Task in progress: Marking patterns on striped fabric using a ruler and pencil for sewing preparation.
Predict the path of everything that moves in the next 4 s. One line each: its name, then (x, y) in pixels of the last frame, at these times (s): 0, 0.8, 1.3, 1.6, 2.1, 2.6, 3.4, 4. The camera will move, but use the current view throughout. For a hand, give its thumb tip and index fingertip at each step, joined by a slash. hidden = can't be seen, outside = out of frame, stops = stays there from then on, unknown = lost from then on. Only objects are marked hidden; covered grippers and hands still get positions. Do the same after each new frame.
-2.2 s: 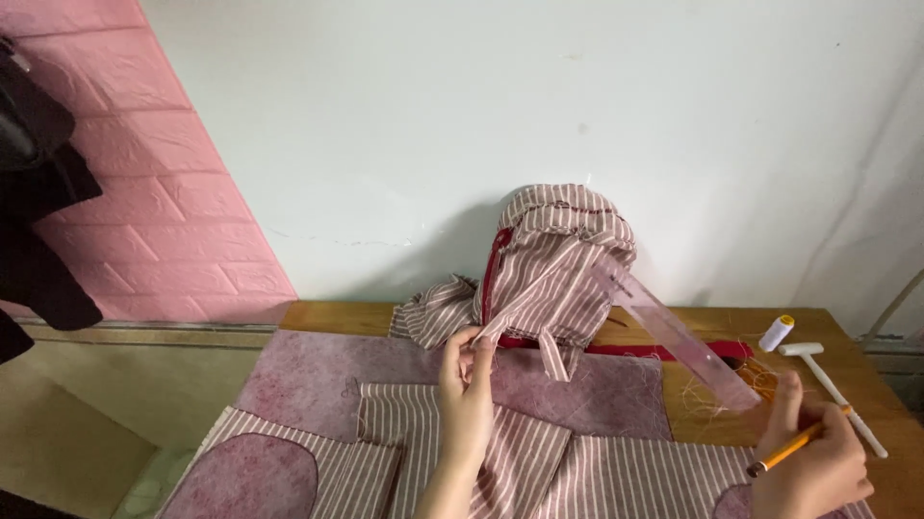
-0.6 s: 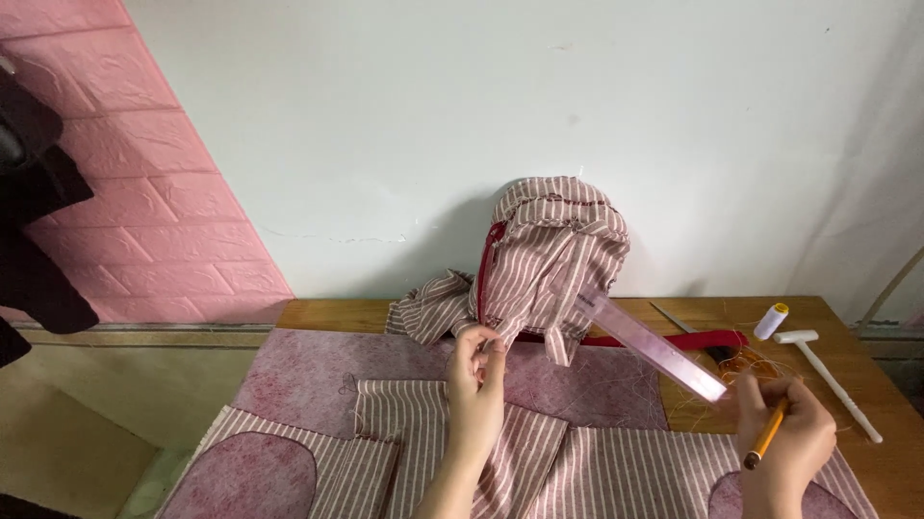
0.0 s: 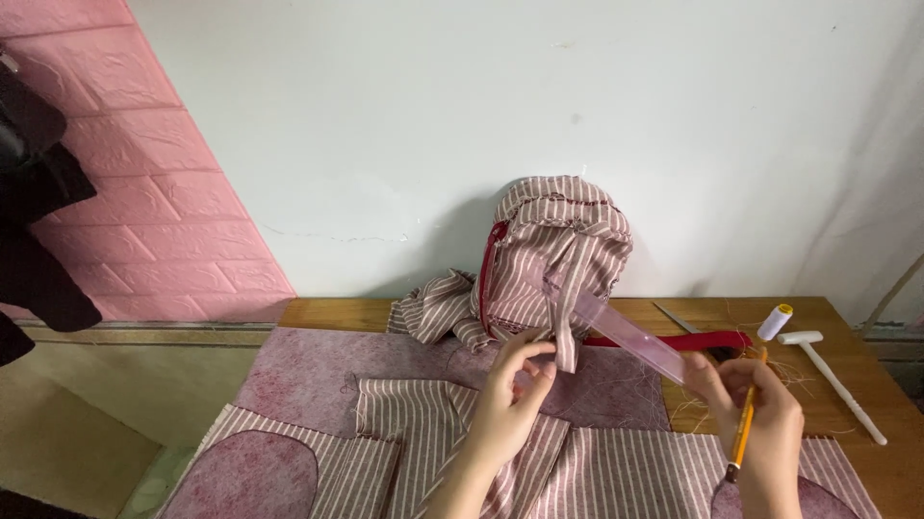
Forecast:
translucent pink ruler: (624, 333) (623, 335) (670, 334) (650, 347) (618, 344) (634, 344) (656, 344) (662, 339)
yellow pencil: (748, 415) (732, 410) (786, 421) (766, 415) (750, 417) (748, 414) (758, 413) (764, 414)
left hand: (554, 370)/(558, 351) (534, 356)/(533, 340) (530, 353)/(529, 339) (544, 363)/(548, 339) (549, 365)/(554, 352) (533, 356)/(513, 326) (525, 354)/(537, 347) (528, 355)/(535, 343)
right hand: (693, 361)/(709, 379) (678, 371)/(700, 377) (768, 363)/(769, 402) (726, 357)/(743, 398) (704, 355)/(718, 382) (707, 354)/(720, 386) (723, 354)/(735, 389) (726, 357)/(740, 392)

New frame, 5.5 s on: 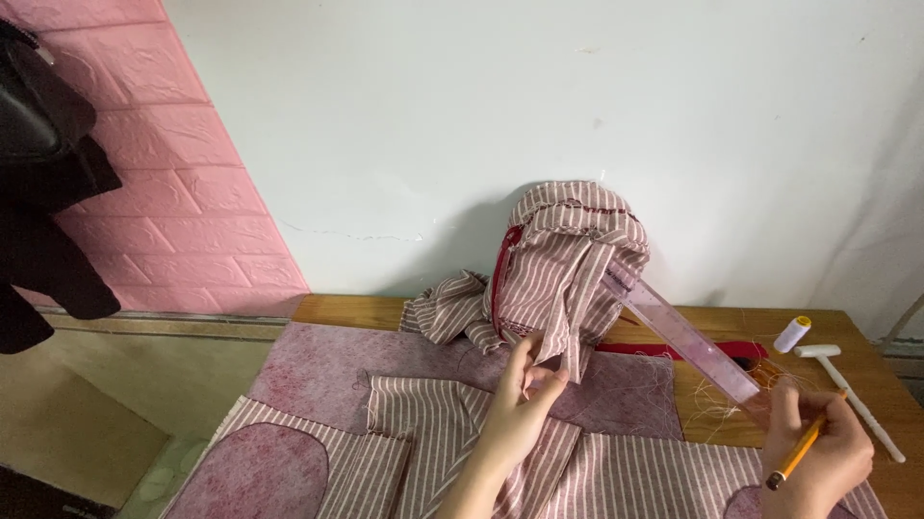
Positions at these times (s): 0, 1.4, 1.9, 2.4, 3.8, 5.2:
translucent pink ruler: (684, 340) (636, 330) (628, 329) (623, 333) (645, 359) (639, 372)
yellow pencil: (806, 441) (764, 424) (757, 422) (753, 422) (757, 429) (781, 444)
left hand: (566, 372)/(534, 335) (544, 358)/(539, 326) (557, 364)/(551, 338) (581, 383)/(580, 340) (559, 369)/(530, 315) (558, 370)/(528, 318)
right hand: (788, 388)/(786, 408) (714, 363)/(730, 383) (708, 365)/(721, 383) (704, 366)/(720, 383) (717, 364)/(726, 411) (733, 378)/(739, 419)

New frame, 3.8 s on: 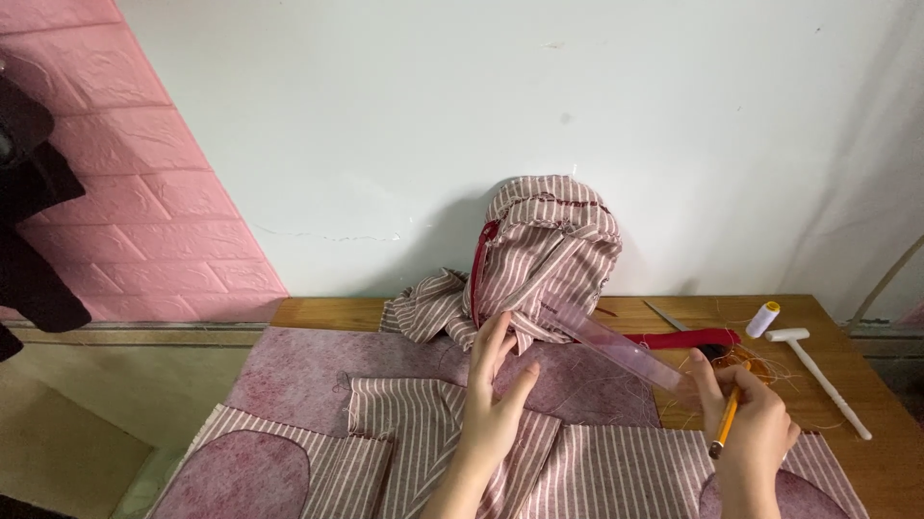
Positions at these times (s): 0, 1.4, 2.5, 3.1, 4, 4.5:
translucent pink ruler: (621, 350) (615, 362) (606, 338) (601, 335) (578, 325) (602, 338)
yellow pencil: (729, 414) (752, 427) (743, 414) (720, 407) (706, 402) (742, 413)
left hand: (533, 364)/(505, 311) (533, 365)/(504, 314) (526, 326)/(515, 283) (543, 306)/(535, 259) (537, 328)/(512, 304) (526, 323)/(523, 310)
right hand: (690, 352)/(699, 397) (705, 365)/(712, 405) (681, 375)/(711, 387) (663, 366)/(692, 378) (653, 357)/(670, 369) (682, 368)/(704, 380)

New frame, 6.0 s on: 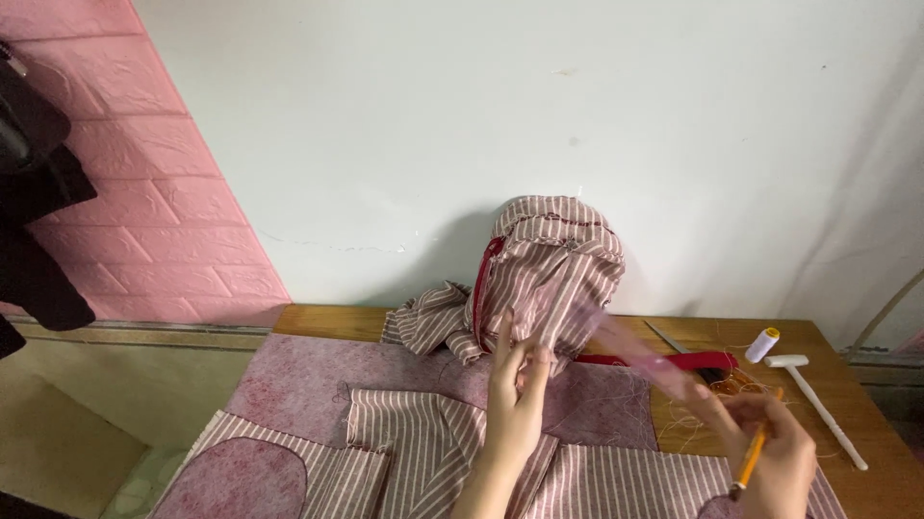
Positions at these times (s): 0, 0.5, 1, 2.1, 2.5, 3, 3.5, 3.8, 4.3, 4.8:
translucent pink ruler: (640, 355) (689, 331) (645, 353) (641, 334) (621, 344) (661, 344) (626, 348) (638, 339) (635, 334) (623, 330)
yellow pencil: (755, 448) (801, 465) (755, 444) (764, 430) (739, 437) (770, 446) (745, 441) (752, 437) (752, 437) (729, 431)
small striped backpack with red zipper: (549, 280) (548, 280) (554, 282) (543, 297) (563, 300) (550, 298) stops
left hand: (545, 355)/(551, 329) (510, 345)/(512, 317) (564, 261)/(555, 215) (510, 253)/(498, 231) (524, 293)/(510, 261) (586, 371)/(523, 328) (520, 367)/(524, 361) (511, 360)/(516, 360) (500, 356)/(503, 347) (508, 358)/(506, 344)
right hand: (701, 394)/(718, 410) (757, 385)/(760, 411) (700, 388)/(729, 427) (707, 376)/(721, 396) (687, 383)/(708, 416) (739, 374)/(735, 425) (704, 373)/(717, 412) (715, 371)/(722, 407) (713, 372)/(724, 412) (693, 369)/(701, 406)

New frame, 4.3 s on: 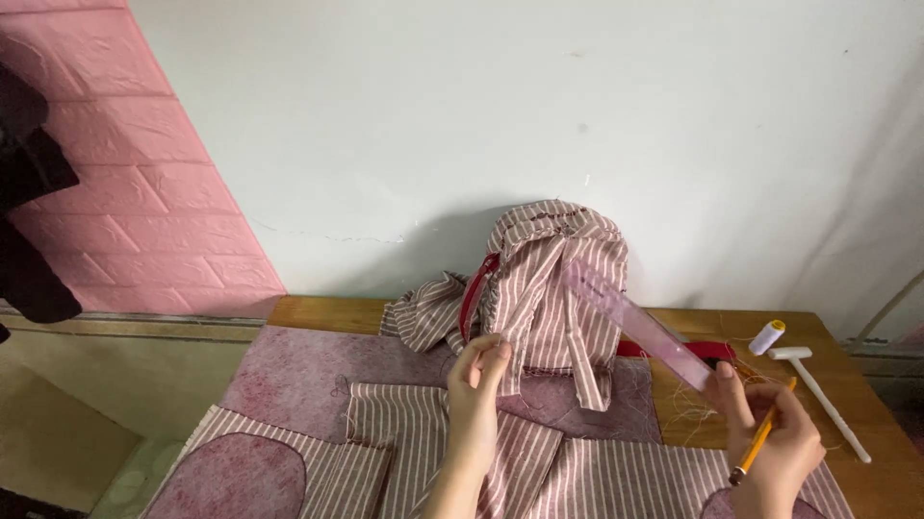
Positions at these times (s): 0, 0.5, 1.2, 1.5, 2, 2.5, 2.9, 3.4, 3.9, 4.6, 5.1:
translucent pink ruler: (642, 327) (630, 323) (584, 352) (567, 353) (588, 334) (616, 320) (635, 318) (628, 313) (592, 326) (584, 345) (642, 316)
yellow pencil: (762, 432) (740, 427) (720, 427) (709, 426) (719, 424) (727, 421) (735, 423) (724, 423) (714, 426) (707, 425) (758, 437)
left hand: (507, 351)/(509, 341) (516, 354)/(511, 338) (518, 355)/(514, 340) (514, 353)/(502, 339) (516, 355)/(512, 342) (518, 354)/(510, 339) (518, 354)/(508, 332) (526, 354)/(524, 329) (503, 346)/(499, 327) (508, 351)/(500, 327) (499, 346)/(497, 329)
right hand: (723, 366)/(733, 406) (703, 363)/(710, 400) (669, 377)/(681, 396) (648, 389)/(660, 396) (662, 385)/(692, 381) (677, 375)/(716, 378) (684, 370)/(718, 377) (680, 369)/(708, 373) (658, 384)/(683, 376) (655, 386)/(682, 375) (727, 364)/(736, 379)

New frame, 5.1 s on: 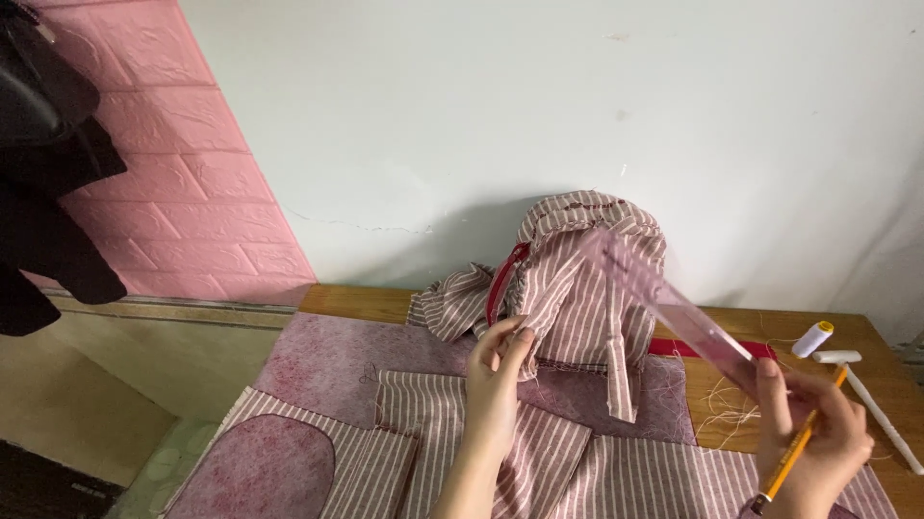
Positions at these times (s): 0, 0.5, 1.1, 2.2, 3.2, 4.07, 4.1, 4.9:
translucent pink ruler: (676, 311) (696, 312) (684, 324) (641, 343) (650, 332) (672, 342) (672, 342) (653, 343)
yellow pencil: (800, 440) (817, 445) (810, 445) (777, 438) (787, 439) (814, 445) (815, 445) (802, 445)
left hand: (528, 336)/(525, 319) (517, 332)/(521, 318) (515, 330)/(515, 319) (586, 362)/(589, 344) (578, 358)/(574, 324) (590, 363)/(591, 328) (590, 364)/(589, 326) (592, 363)/(598, 338)
right hand: (767, 363)/(777, 379) (792, 368)/(803, 386) (774, 373)/(782, 398) (723, 371)/(738, 399) (737, 368)/(741, 388) (771, 374)/(788, 402) (775, 373)/(790, 403) (754, 378)/(779, 403)

